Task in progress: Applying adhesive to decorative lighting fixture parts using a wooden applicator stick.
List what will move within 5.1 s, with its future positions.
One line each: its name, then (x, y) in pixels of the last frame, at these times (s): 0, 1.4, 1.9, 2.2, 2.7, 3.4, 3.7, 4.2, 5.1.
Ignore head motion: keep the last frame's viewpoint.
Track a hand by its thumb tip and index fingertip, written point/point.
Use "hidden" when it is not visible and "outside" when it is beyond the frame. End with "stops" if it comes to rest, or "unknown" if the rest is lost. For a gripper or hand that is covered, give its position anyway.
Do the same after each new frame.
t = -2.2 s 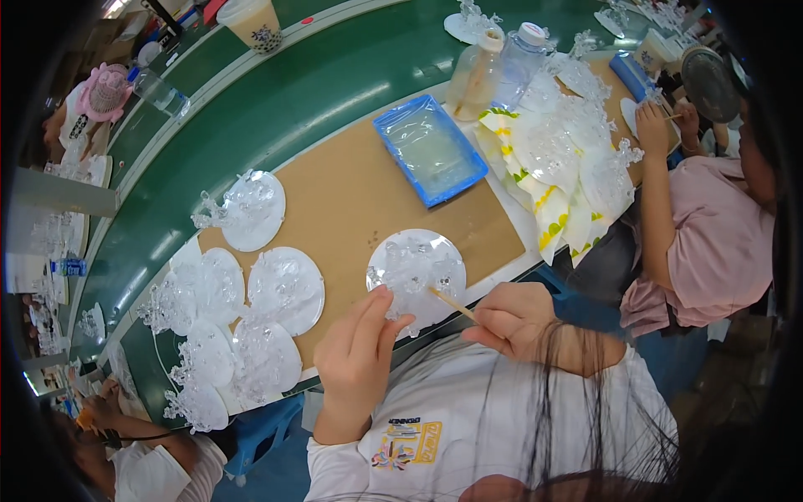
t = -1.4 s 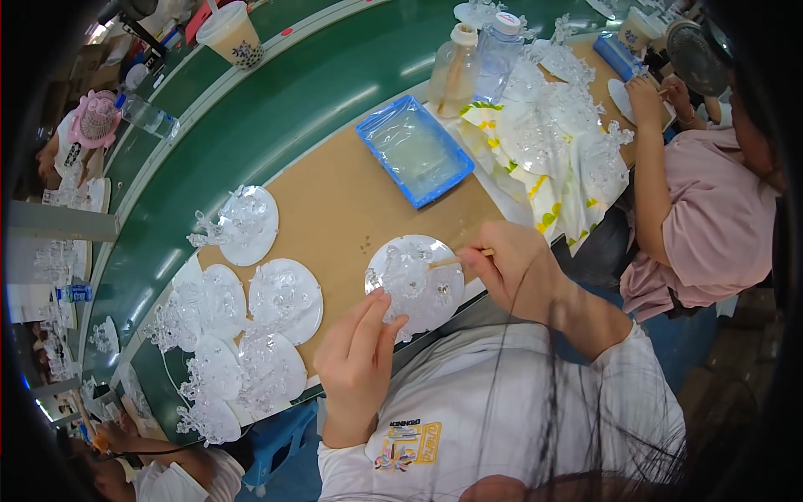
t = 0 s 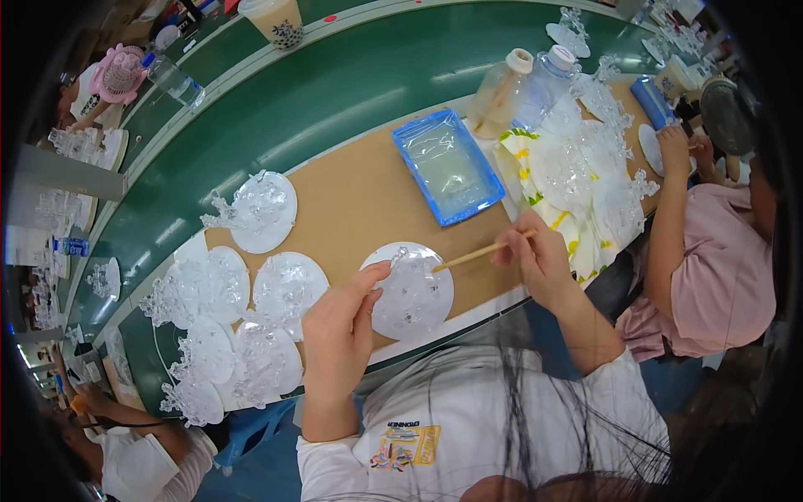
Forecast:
wooden applicator stick: (483, 251) (488, 255) (487, 263) (481, 304) (457, 310) (480, 321) (487, 299) (483, 319) (475, 333)
clear ornament on round white base: (406, 290) (397, 278) (399, 278) (399, 276) (399, 277) (395, 282) (397, 282) (394, 289) (391, 295)
left hand: (373, 291)/(381, 269) (364, 259)/(373, 249) (363, 259)/(374, 246) (366, 256)/(377, 243) (360, 263)/(368, 246) (351, 279)/(352, 257) (351, 291)/(349, 263) (345, 307)/(351, 280) (368, 332)/(353, 313)
right hand: (506, 234)/(504, 243) (514, 248)/(509, 251) (510, 261)/(509, 266) (504, 297)/(503, 304) (480, 326)/(485, 325) (495, 324)/(497, 329) (506, 307)/(507, 309) (503, 317)/(503, 321) (487, 341)/(494, 344)

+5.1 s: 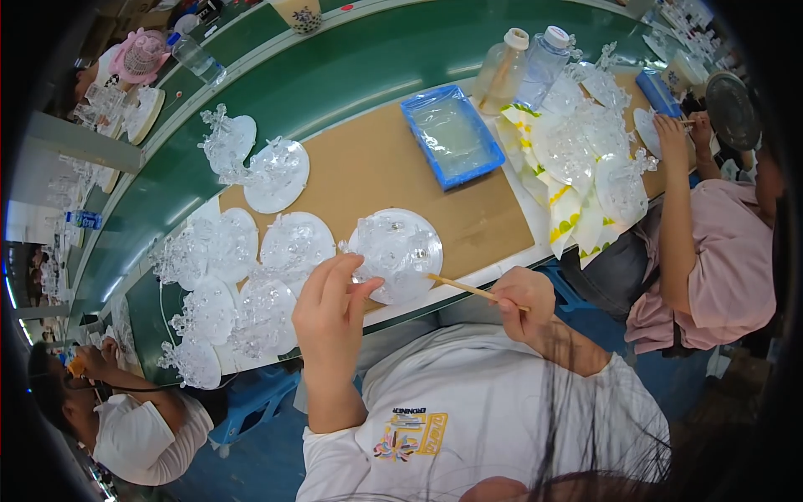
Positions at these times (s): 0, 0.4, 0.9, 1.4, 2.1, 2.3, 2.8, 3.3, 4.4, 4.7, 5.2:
wooden applicator stick: (477, 291) (456, 288) (480, 293) (492, 288) (558, 244) (566, 214) (500, 140) (503, 180) (486, 290) (492, 263) (471, 285)
clear ornament on round white base: (230, 141) (230, 141) (230, 141) (230, 141) (335, 88) (342, 81) (361, 158) (355, 164) stops
left hand: (371, 282)/(357, 260) (387, 291)/(367, 274) (392, 294)/(373, 278) (385, 285)/(366, 271) (328, 51)/(319, 50) (327, 56)/(322, 55) (324, 188)/(334, 152) (386, 297)/(380, 265) (392, 286)/(387, 274) (396, 283)/(394, 273) (407, 279)/(402, 269)
right hand: (489, 300)/(495, 302) (476, 310)/(486, 305) (496, 305)/(503, 309) (516, 293)/(519, 295) (612, 261)/(595, 253) (631, 253)/(610, 238) (503, 132)/(508, 137) (558, 175)/(551, 183) (502, 293)/(504, 298) (506, 274)/(508, 278) (490, 288)/(490, 292)

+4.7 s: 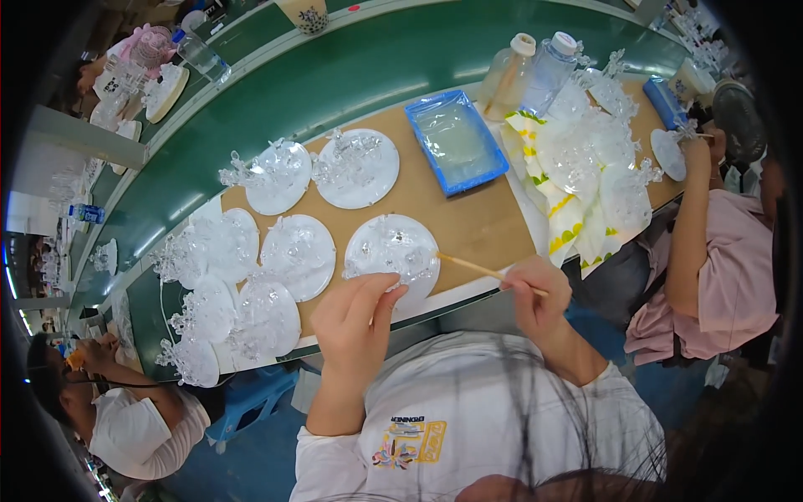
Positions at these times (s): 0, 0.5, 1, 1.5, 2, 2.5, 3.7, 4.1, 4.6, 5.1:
wooden applicator stick: (491, 272) (469, 294) (490, 277) (481, 289) (519, 175) (489, 250) (490, 271) (462, 284) (501, 283) (498, 287)
clear ornament on round white base: (391, 260) (393, 259) (394, 257) (395, 262) (403, 250) (404, 247) (412, 258) stops
left hand: (393, 290)/(391, 280) (405, 287)/(399, 277) (400, 291)/(398, 276) (411, 284)/(408, 272) (423, 257)/(414, 233) (417, 282)/(418, 247) (417, 267)/(430, 242) stops
right hand: (504, 284)/(507, 288) (488, 298)/(488, 301) (510, 281)/(508, 290) (492, 300)/(496, 303) (550, 170)/(545, 183) (512, 245)/(512, 252) (506, 273)/(506, 277) (487, 303)/(489, 302) (515, 292)/(513, 293) (512, 296)/(512, 299)

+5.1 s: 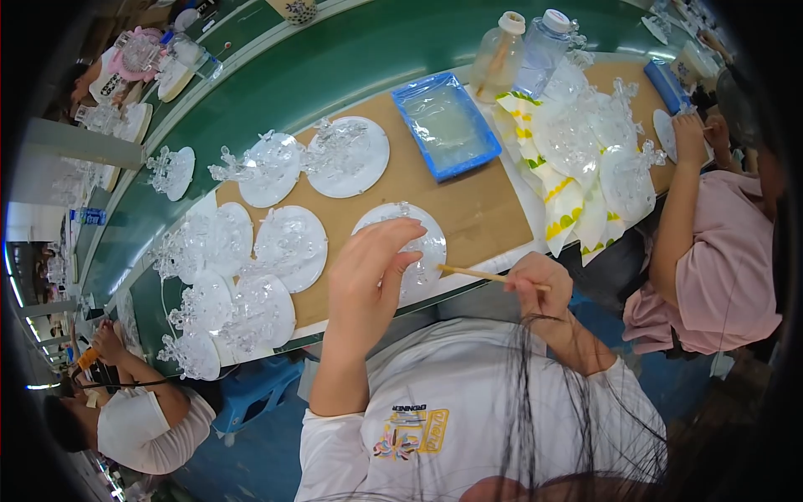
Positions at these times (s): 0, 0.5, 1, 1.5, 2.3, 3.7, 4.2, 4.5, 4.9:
wooden applicator stick: (492, 276) (477, 270) (483, 222) (511, 259) (548, 239) (519, 204) (484, 243) (472, 233) (451, 276)
clear ornament on round white base: (399, 250) (400, 249) (401, 248) (398, 247) outside stops
clear ornament on round white base: (173, 172) (173, 172) (173, 172) (173, 172) (258, 119) (406, 236) (409, 242) (411, 243) (419, 250)
left hand: (409, 253)/(416, 232) (409, 254)/(416, 232) (415, 259)/(414, 229) (365, 294)/(371, 266) (266, 75)/(258, 58) (365, 255)/(363, 223) (366, 254)/(372, 224) (369, 253)/(376, 224) (383, 273)/(381, 248)
right hand: (507, 285)/(507, 288) (507, 270)/(501, 273) (512, 219)/(505, 227) (597, 246)/(578, 252) (615, 236)/(596, 240) (567, 206)/(553, 210) (518, 242)/(508, 240) (498, 237)/(489, 235) (468, 283)/(467, 274)

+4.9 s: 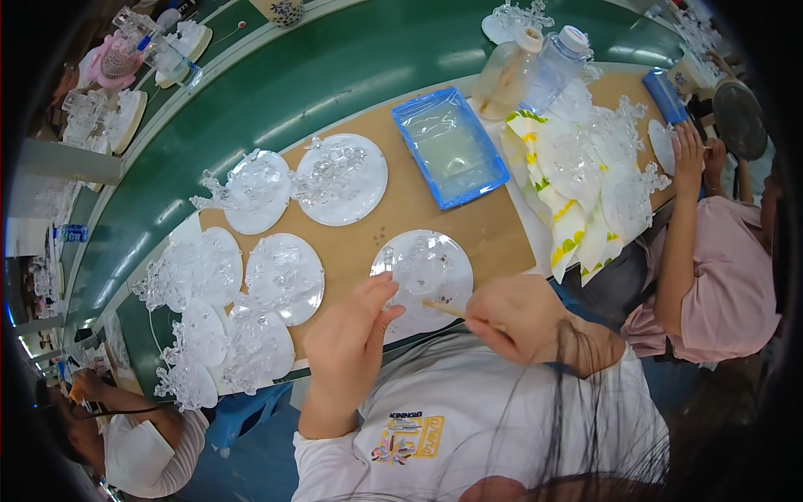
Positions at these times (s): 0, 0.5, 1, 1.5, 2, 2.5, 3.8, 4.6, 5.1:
wooden applicator stick: (459, 314) (441, 312) (463, 279) (415, 282) (419, 305) (427, 302) (519, 185) (496, 263) (497, 269)
clear ornament on round white base: (422, 280) (421, 278) (416, 279) (400, 284) (395, 287) (400, 287) (393, 273) stops
left hand: (387, 308)/(387, 286) (397, 319)/(391, 300) (378, 316)/(386, 291) (366, 289)/(376, 260) (365, 302)/(384, 264) (369, 296)/(377, 263) (352, 288)/(349, 268) stops
right hand: (476, 320)/(477, 312) (467, 334)/(469, 327) (479, 293)/(478, 282) (457, 302)/(444, 288) (412, 310)/(405, 303) (456, 336)/(449, 329) (542, 189)/(537, 193) (522, 256)/(516, 262) (525, 268)/(520, 272)

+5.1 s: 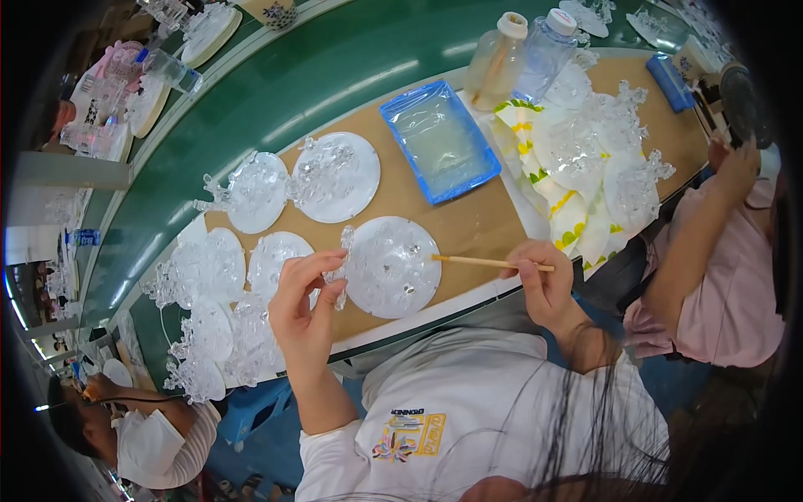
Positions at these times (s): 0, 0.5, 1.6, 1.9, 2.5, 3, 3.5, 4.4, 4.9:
wooden applicator stick: (492, 262) (491, 287) (476, 321) (541, 270) (516, 240) (482, 291) (499, 280) (476, 327) (482, 320)
clear ornament on round white base: (391, 266) (393, 266) (384, 275) (392, 282) (391, 271) (397, 268) (398, 269) (397, 284) (386, 295)
left hand: (345, 280)/(337, 263) (348, 282)/(339, 263) (339, 297)/(328, 276) (359, 308)/(343, 296) (375, 314)/(361, 298) (376, 315)/(363, 301) (369, 320)/(361, 299) (398, 330)/(388, 323) (388, 322)/(380, 317)
right hand: (521, 261)/(516, 265) (522, 288)/(516, 291) (498, 325)/(495, 324) (560, 290)/(566, 269) (558, 240)/(550, 240) (506, 293)/(504, 294) (522, 284)/(518, 289) (488, 336)/(487, 335) (498, 327)/(496, 329)

